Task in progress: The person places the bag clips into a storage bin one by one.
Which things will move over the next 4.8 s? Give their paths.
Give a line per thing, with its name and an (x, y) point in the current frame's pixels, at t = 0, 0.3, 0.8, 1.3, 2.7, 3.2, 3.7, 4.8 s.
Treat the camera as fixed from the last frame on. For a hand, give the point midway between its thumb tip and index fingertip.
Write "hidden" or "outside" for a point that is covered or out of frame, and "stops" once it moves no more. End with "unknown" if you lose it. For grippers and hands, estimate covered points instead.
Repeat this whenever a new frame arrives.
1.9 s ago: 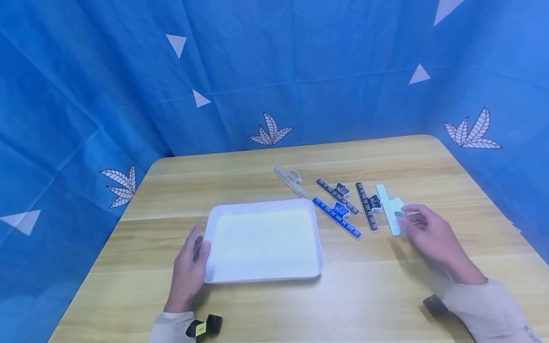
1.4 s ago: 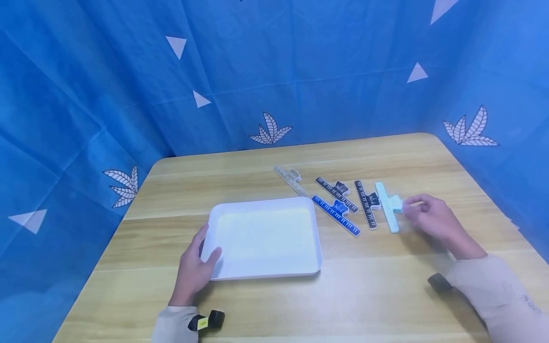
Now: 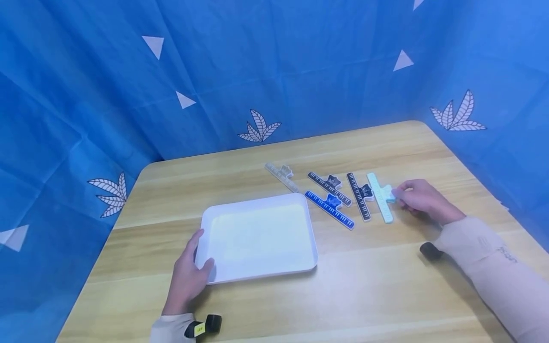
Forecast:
right hand: (392, 195) (392, 195) (391, 195) (391, 195) (392, 187) (391, 186) (390, 185) (383, 185)

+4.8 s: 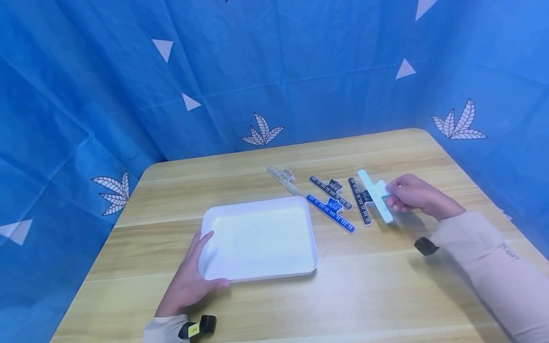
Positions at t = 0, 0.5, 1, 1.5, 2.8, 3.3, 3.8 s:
mint green bag clip: (377, 195) (373, 196) (368, 197) (365, 199) (345, 201) (338, 203) (331, 205)
right hand: (384, 190) (379, 190) (374, 191) (370, 192) (351, 195) (343, 197) (335, 199)

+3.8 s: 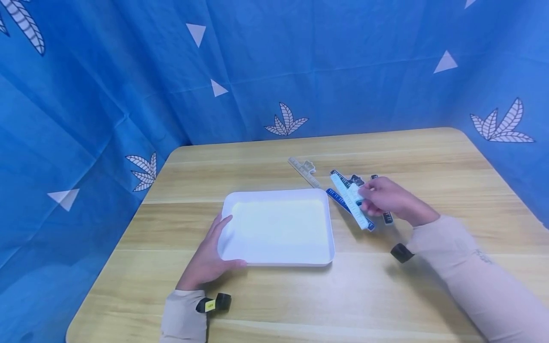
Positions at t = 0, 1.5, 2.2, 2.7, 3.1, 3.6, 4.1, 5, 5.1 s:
mint green bag clip: (352, 200) (337, 206) (330, 208) (326, 209) (323, 211) (321, 215) (319, 218) (319, 223) (317, 224)
right hand: (356, 194) (341, 201) (334, 203) (331, 204) (326, 206) (323, 208) (321, 210) (318, 216) (318, 217)

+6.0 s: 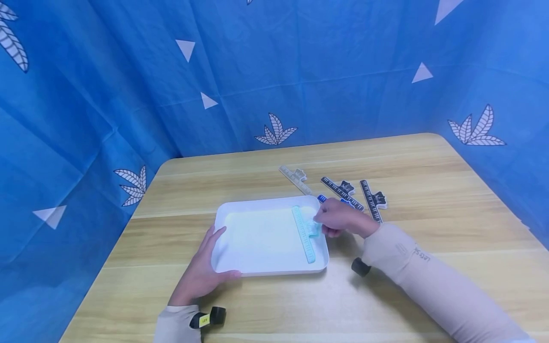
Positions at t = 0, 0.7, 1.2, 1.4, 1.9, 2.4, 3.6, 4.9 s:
right hand: (314, 224) (318, 216) (326, 210) (330, 207) (342, 202) (354, 196) (375, 194) (382, 203)

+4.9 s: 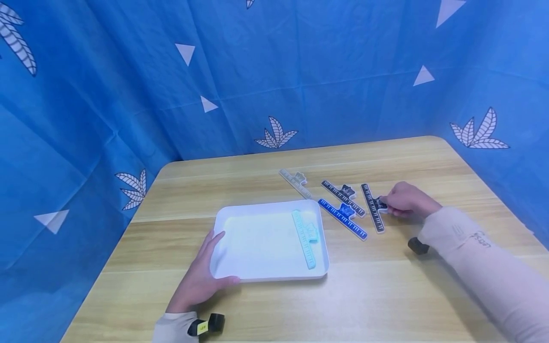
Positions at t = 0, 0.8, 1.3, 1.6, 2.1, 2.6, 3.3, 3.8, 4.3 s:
right hand: (383, 207) (383, 209) (383, 209) (382, 208) (381, 205) (380, 204) (377, 203) stops

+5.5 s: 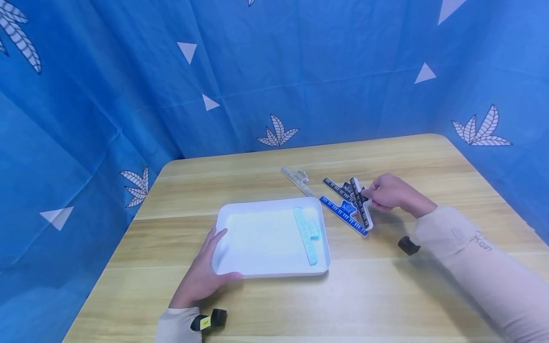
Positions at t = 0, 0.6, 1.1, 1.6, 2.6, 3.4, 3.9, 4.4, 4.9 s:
black piano-pattern bag clip: (362, 203) (357, 202) (354, 203) (349, 204) (342, 205) (338, 207) (334, 207) (332, 209) (329, 209)
right hand: (365, 199) (360, 199) (356, 199) (351, 200) (343, 198) (338, 201) (335, 202) (332, 203) (329, 204)

